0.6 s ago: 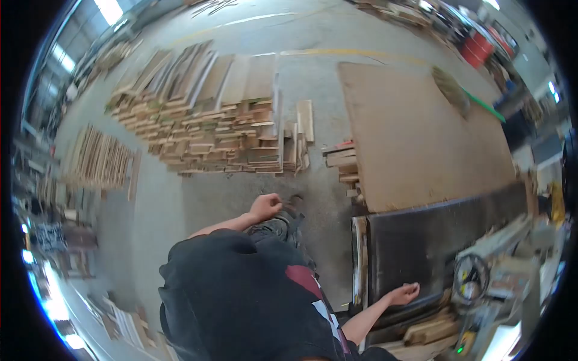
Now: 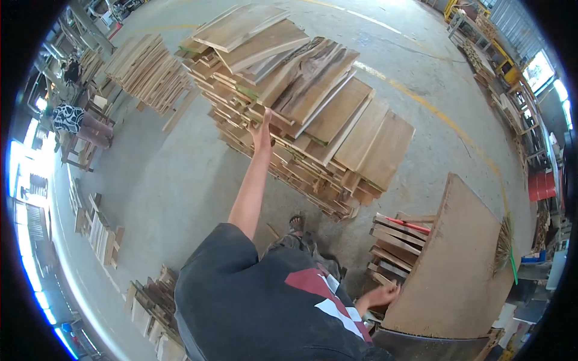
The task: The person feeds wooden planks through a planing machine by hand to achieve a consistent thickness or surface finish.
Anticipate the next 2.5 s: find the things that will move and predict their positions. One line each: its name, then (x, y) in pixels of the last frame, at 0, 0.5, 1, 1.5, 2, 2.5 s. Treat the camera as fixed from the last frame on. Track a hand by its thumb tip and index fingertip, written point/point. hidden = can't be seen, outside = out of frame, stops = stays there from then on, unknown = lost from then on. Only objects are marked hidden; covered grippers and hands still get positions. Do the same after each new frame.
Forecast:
bundle of wooden planks with dark-streaked top plank: (311, 79) (311, 79) (307, 83) (306, 92) (305, 93) (280, 133)
left hand: (267, 111)/(252, 118) (266, 96)/(253, 104) (266, 106)/(252, 113) (257, 108)/(254, 112) (256, 108)/(257, 111) (218, 166)/(224, 157)
right hand: (396, 284)/(399, 285) (319, 147)/(311, 148) (305, 125)/(303, 137) (294, 128)/(307, 138) (287, 127)/(308, 142) (278, 188)/(287, 195)

